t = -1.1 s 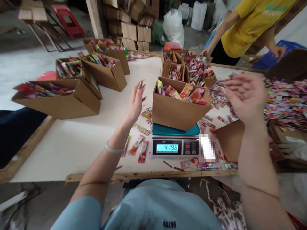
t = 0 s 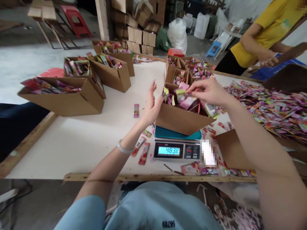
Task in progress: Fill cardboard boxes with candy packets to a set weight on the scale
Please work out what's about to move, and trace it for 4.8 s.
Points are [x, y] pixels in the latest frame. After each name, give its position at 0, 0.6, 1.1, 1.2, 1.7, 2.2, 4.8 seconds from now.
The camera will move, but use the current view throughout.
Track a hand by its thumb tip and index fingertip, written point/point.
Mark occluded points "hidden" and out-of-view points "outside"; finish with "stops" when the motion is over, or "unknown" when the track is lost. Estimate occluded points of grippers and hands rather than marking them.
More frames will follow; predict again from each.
cardboard box of candy packets: [235, 148] [235, 148] [235, 148] [235, 148] [235, 148] [235, 148] [256, 153]
handful of green and pink candy packets: [186, 98] [215, 82] [223, 75] [223, 74] [233, 71] hidden hidden
left hand: [164, 94]/[158, 80] [158, 90]/[155, 76] [158, 89]/[155, 75] [158, 89]/[155, 76] [154, 90]/[152, 76] [154, 91]/[152, 77] [217, 117]/[217, 113]
right hand: [186, 93]/[188, 93] [205, 75]/[208, 71] [218, 65]/[224, 59] [216, 66]/[221, 61] [229, 54]/[230, 48] unknown

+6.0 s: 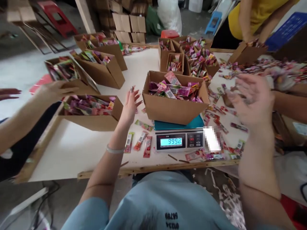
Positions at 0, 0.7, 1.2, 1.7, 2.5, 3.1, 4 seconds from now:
handful of long pink candy packets: hidden hidden hidden [213, 101] [222, 82] [251, 19] [288, 30]
left hand: [131, 91]/[137, 86] [133, 90]/[137, 85] [134, 92]/[135, 87] [128, 92]/[131, 88] [120, 95]/[124, 85] [122, 94]/[125, 85] [125, 96]/[127, 87]
right hand: [224, 97]/[236, 77] [224, 78]/[229, 67] [197, 114]/[203, 103] [208, 100]/[212, 101] unknown

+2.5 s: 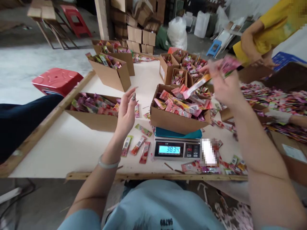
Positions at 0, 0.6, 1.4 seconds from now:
handful of long pink candy packets: [223, 100] [251, 59] [276, 69]

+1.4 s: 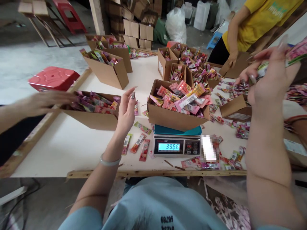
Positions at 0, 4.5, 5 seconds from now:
right hand: [301, 33]/[254, 60] [96, 132]/[90, 115] [228, 147]/[229, 145]

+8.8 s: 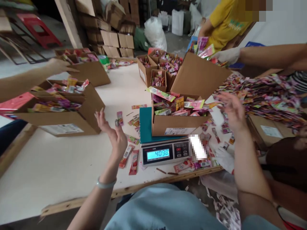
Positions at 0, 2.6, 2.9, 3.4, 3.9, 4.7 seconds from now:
handful of purple and pink candy packets: hidden hidden hidden [158, 105] [162, 100] [229, 72]
right hand: [222, 105]/[222, 96] [221, 138]/[221, 139] [224, 109]/[227, 108] [167, 111]/[160, 109] [159, 107]/[162, 107] [219, 74]/[224, 66]

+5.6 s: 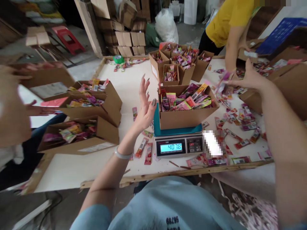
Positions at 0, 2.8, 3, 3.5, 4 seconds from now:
cardboard box of candy packets: [285, 89] [285, 89] [182, 109] [181, 106] [181, 106]
few red and pink candy packets: hidden hidden [184, 107] [189, 98] hidden
left hand: [152, 108]/[144, 79] [122, 131]/[86, 117] [174, 131]/[147, 100] [165, 124]/[147, 89] [160, 126]/[141, 92]
right hand: [224, 86]/[238, 64] [208, 88]/[206, 82] [188, 107]/[185, 99] [192, 91]/[187, 91] unknown

